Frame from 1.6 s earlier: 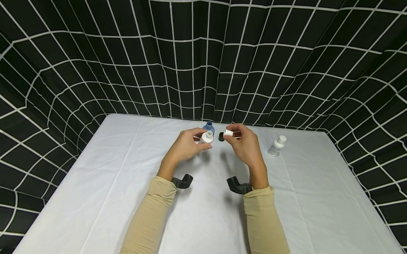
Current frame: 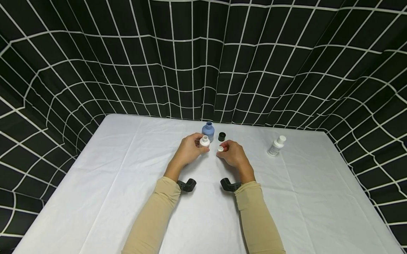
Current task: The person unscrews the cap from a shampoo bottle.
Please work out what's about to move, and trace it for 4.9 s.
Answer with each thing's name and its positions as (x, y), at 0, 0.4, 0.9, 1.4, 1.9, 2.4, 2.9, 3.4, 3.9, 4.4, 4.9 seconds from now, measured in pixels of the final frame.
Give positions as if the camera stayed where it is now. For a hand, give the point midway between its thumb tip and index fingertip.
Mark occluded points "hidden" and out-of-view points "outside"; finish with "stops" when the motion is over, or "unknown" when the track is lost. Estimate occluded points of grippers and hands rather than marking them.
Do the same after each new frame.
white shampoo bottle with label: (276, 147) (276, 147) (276, 147) (276, 147) (276, 147) (279, 146) (278, 147) (274, 149) (264, 147) (249, 142) (242, 138)
white shampoo bottle cap: (282, 138) (282, 138) (282, 138) (282, 138) (282, 138) (282, 138) (281, 140) (276, 142) (264, 138) (250, 134) (243, 131)
left hand: (211, 143) (208, 136) (218, 127) (256, 134) (278, 139) (280, 144) (282, 147) (278, 149) (268, 146) (255, 142) (248, 141)
right hand: (223, 151) (229, 143) (266, 128) (299, 128) (294, 132) (287, 134) (284, 139) (277, 142) (266, 139) (252, 134) (246, 131)

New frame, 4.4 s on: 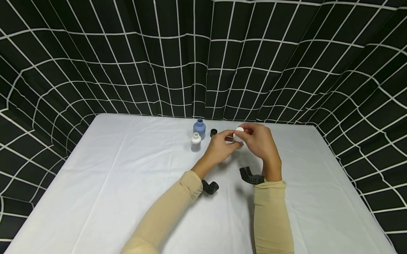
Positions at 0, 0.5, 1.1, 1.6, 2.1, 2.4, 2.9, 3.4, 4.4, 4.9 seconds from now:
white shampoo bottle with label: (237, 138) (229, 134) (216, 133) (215, 134) stops
white shampoo bottle cap: (240, 130) (233, 127) (226, 122) (224, 125) (221, 124) (222, 123) (221, 123) (219, 122) (219, 123) (221, 125)
left hand: (245, 138) (238, 137) (230, 134) (226, 139) stops
right hand: (241, 130) (235, 127) (225, 123) (223, 126) (225, 122) (227, 124) (223, 124) (225, 121) (223, 122) (223, 124)

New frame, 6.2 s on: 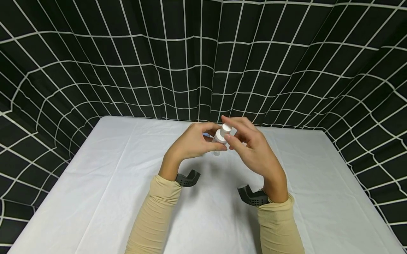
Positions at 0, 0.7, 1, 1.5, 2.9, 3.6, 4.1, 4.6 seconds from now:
white shampoo bottle with label: (220, 138) (221, 138) (221, 138) (221, 139) (219, 142) (214, 144) (211, 150) (202, 158)
white shampoo bottle cap: (226, 128) (228, 129) (227, 127) (230, 130) (233, 130) (228, 133) (225, 145) (219, 156)
left hand: (231, 141) (232, 143) (231, 140) (233, 142) (229, 145) (222, 149) (217, 155) (209, 161)
right hand: (228, 128) (230, 131) (231, 125) (231, 130) (232, 130) (230, 133) (226, 147) (221, 160)

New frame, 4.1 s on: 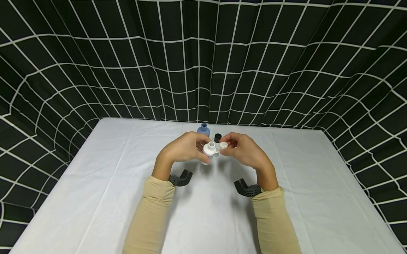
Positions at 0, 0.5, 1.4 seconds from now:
white shampoo bottle with label: (209, 151) (201, 158) (199, 160)
white shampoo bottle cap: (223, 146) (218, 157) (212, 166)
left hand: (216, 156) (208, 161) (205, 163)
right hand: (224, 148) (220, 161) (215, 169)

